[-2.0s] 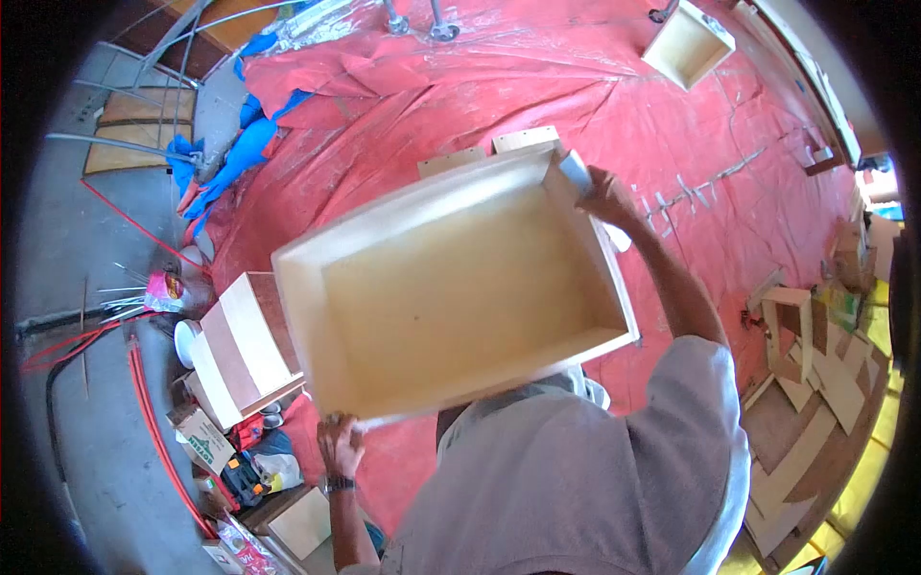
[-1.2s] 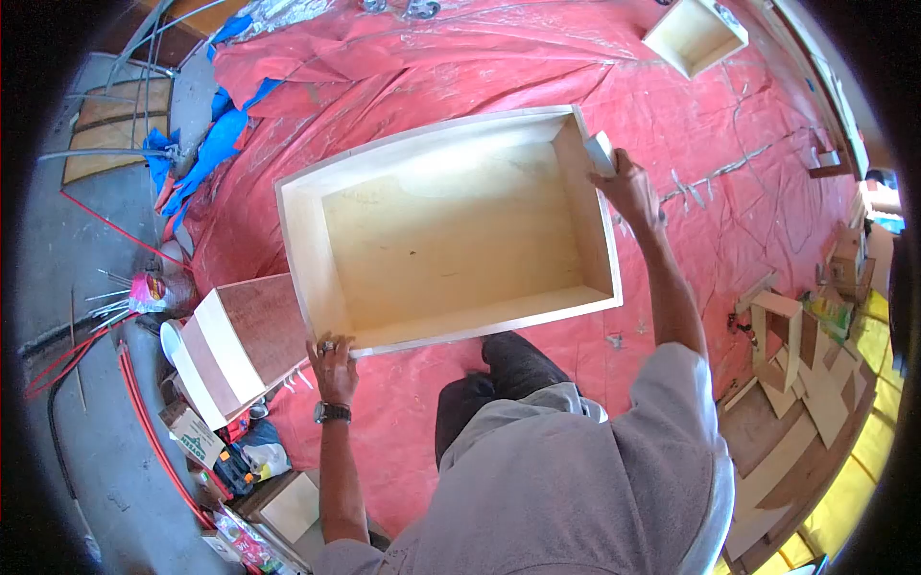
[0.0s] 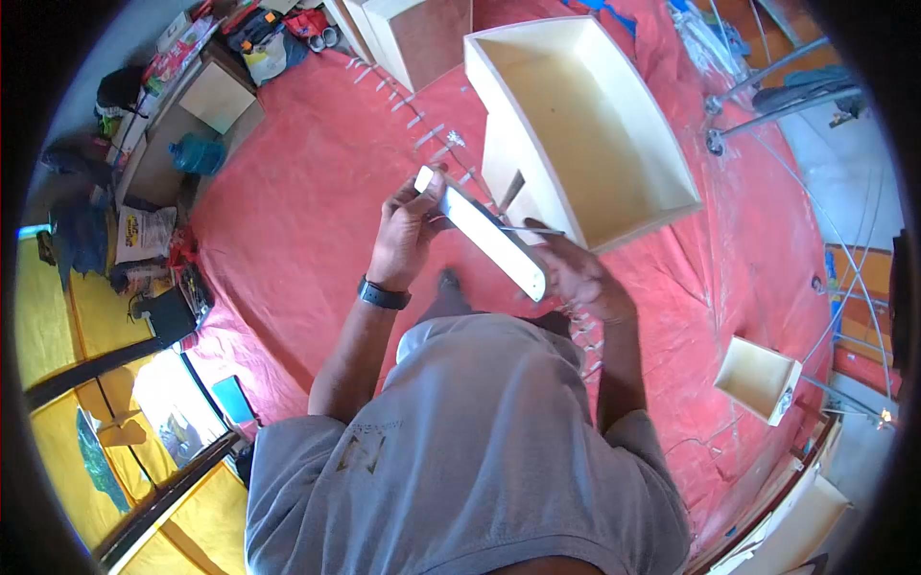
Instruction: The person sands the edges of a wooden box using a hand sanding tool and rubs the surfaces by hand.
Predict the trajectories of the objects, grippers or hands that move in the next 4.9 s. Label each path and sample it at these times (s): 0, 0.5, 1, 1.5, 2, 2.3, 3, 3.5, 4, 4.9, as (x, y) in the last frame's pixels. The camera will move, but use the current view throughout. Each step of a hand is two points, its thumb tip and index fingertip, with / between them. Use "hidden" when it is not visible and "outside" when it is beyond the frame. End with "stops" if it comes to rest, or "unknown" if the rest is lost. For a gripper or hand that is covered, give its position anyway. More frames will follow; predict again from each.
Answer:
hand sanding tool (wooden plane) with blue handle: (482, 234) (700, 355) (723, 287) (693, 219) (668, 214) (667, 218) (641, 221) (618, 230) (587, 248) (600, 240)
left hand: (435, 178)/(446, 170) (704, 324)/(706, 297) (595, 286)/(584, 244) (605, 284)/(582, 251) (687, 247)/(643, 247) (701, 211)/(651, 231) (680, 204)/(638, 235) (682, 207)/(641, 240) (680, 210)/(643, 238) (665, 210)/(634, 240)
right hand: (587, 286)/(532, 234) (706, 371)/(696, 330) (732, 295)/(717, 289) (698, 233)/(689, 210) (679, 219)/(661, 205) (679, 221)/(659, 209) (649, 223)/(629, 215) (633, 231)/(609, 224) (600, 250)/(576, 243) (612, 243)/(591, 235)

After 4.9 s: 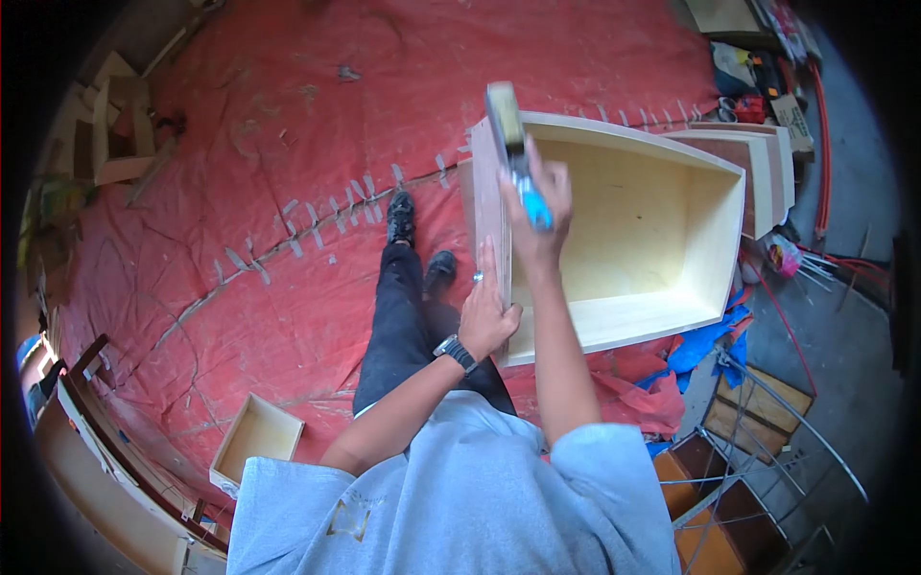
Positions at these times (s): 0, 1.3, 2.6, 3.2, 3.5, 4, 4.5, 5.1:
hand sanding tool (wooden plane) with blue handle: (517, 155) (514, 118) (513, 99) (517, 142) (513, 169) (515, 229) (516, 216) (514, 244)
left hand: (512, 307)/(480, 239) (510, 313)/(478, 242) (510, 311)/(481, 240) (508, 312)/(480, 242) (507, 309)/(478, 241) (508, 309)/(480, 241) (507, 323)/(479, 251) (502, 327)/(476, 260)
right hand: (504, 177)/(529, 141) (501, 142)/(526, 107) (500, 120)/(526, 88) (504, 169)/(531, 131) (502, 192)/(525, 156) (504, 252)/(527, 215) (504, 241)/(527, 203) (502, 267)/(527, 232)

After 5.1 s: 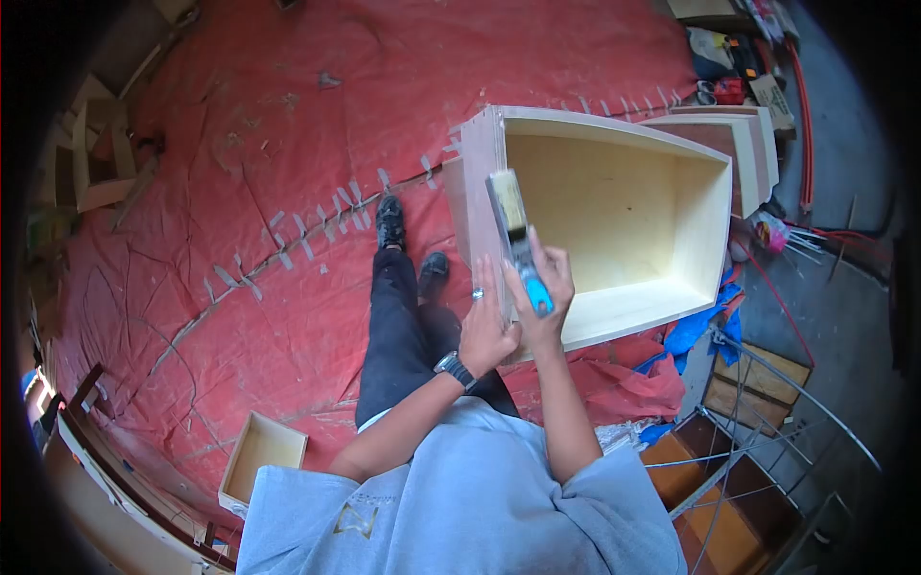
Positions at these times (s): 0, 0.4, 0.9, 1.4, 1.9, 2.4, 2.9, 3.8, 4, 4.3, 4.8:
hand sanding tool (wooden plane) with blue handle: (518, 241) (503, 107) (501, 122) (498, 109) (498, 142) (508, 219) (506, 243) (496, 89) (504, 214) (492, 106) (489, 114)
right hand: (508, 265)/(531, 229) (491, 128)/(518, 93) (493, 149)/(514, 110) (488, 130)/(513, 96) (481, 167)/(510, 128) (494, 242)/(520, 207) (495, 268)/(521, 231) (487, 111)/(510, 81) (493, 240)/(517, 202) (482, 129)/(508, 95) (476, 138)/(502, 103)

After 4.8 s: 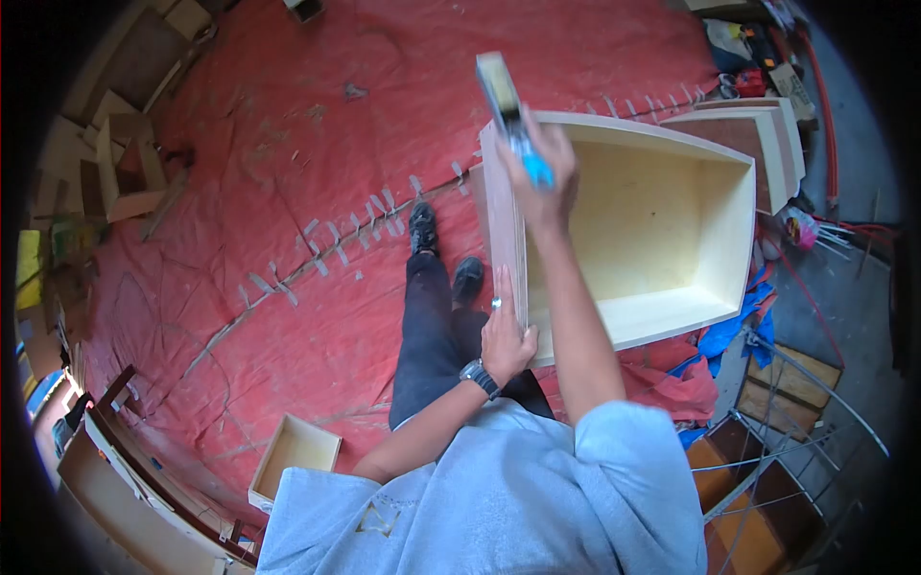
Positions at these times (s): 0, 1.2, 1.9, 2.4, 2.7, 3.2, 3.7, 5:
hand sanding tool (wooden plane) with blue handle: (512, 121) (519, 110) (509, 90) (518, 117) (531, 249) (521, 164) (517, 132) (526, 204)
right hand: (501, 145)/(525, 109) (510, 132)/(533, 96) (501, 114)/(521, 80) (507, 137)/(531, 102) (523, 273)/(543, 235) (510, 195)/(531, 154) (512, 165)/(534, 122) (516, 232)/(540, 192)

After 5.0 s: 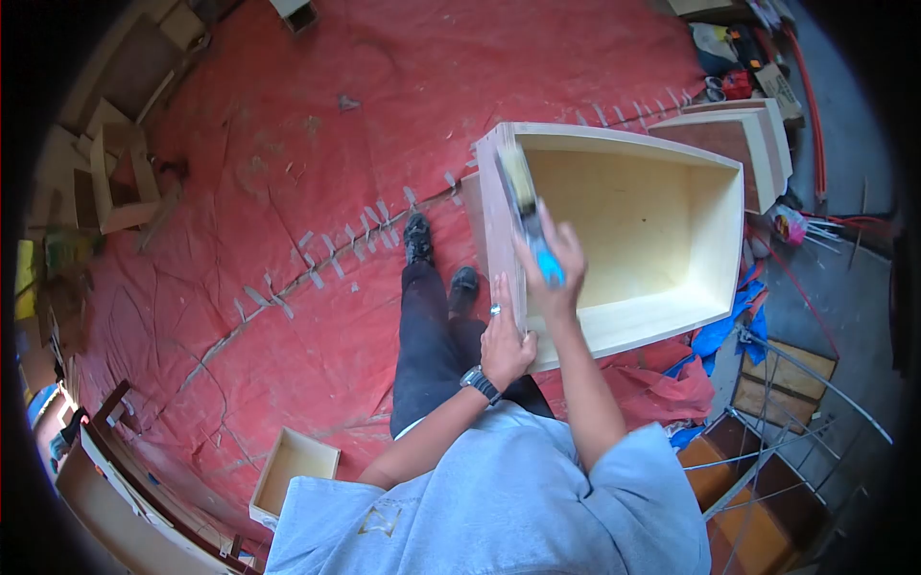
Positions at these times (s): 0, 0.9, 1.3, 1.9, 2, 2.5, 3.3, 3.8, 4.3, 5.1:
hand sanding tool (wooden plane) with blue handle: (528, 214) (583, 287) (573, 280) (571, 263) (533, 269) (490, 291) (562, 287) (536, 267) (539, 252) (514, 235)
left hand: (526, 335)/(495, 278) (506, 207)/(474, 145) (516, 138)/(509, 127) (435, 113)/(449, 131) (407, 149)/(419, 167) (411, 244)/(419, 235) (486, 136)/(494, 122) (475, 172)/(473, 139) (471, 161)/(474, 140) (468, 159)/(474, 138)
right hand: (519, 242)/(541, 203) (575, 305)/(591, 279) (566, 302)/(585, 271) (566, 296)/(584, 256) (554, 294)/(531, 261) (518, 320)/(524, 268) (556, 317)/(573, 277) (523, 290)/(547, 248) (523, 274)/(550, 236) (501, 261)/(525, 220)

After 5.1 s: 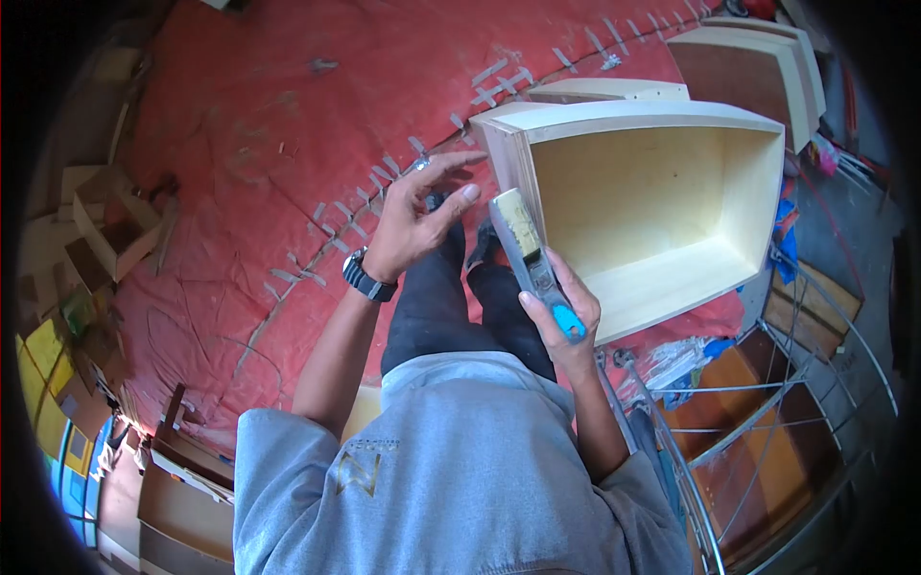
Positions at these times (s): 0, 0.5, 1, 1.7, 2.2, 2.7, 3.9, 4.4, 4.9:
hand sanding tool (wooden plane) with blue handle: (537, 264) (558, 375) (591, 448) (614, 395) (563, 311) (559, 292) (553, 313) (552, 293) (540, 223)
left hand: (476, 192)/(477, 152) (546, 399)/(515, 321) (592, 454)/(595, 430) (561, 392)/(533, 350) (568, 345)/(528, 277) (554, 338)/(524, 283) (550, 328)/(520, 281) stops
right hand: (525, 294)/(547, 247) (583, 367)/(549, 378) (607, 447)/(584, 447) (605, 409)/(616, 387) (560, 325)/(571, 298) (558, 309)/(569, 281) (547, 328)/(561, 303) (549, 312)/(560, 285) (536, 246)/(545, 216)

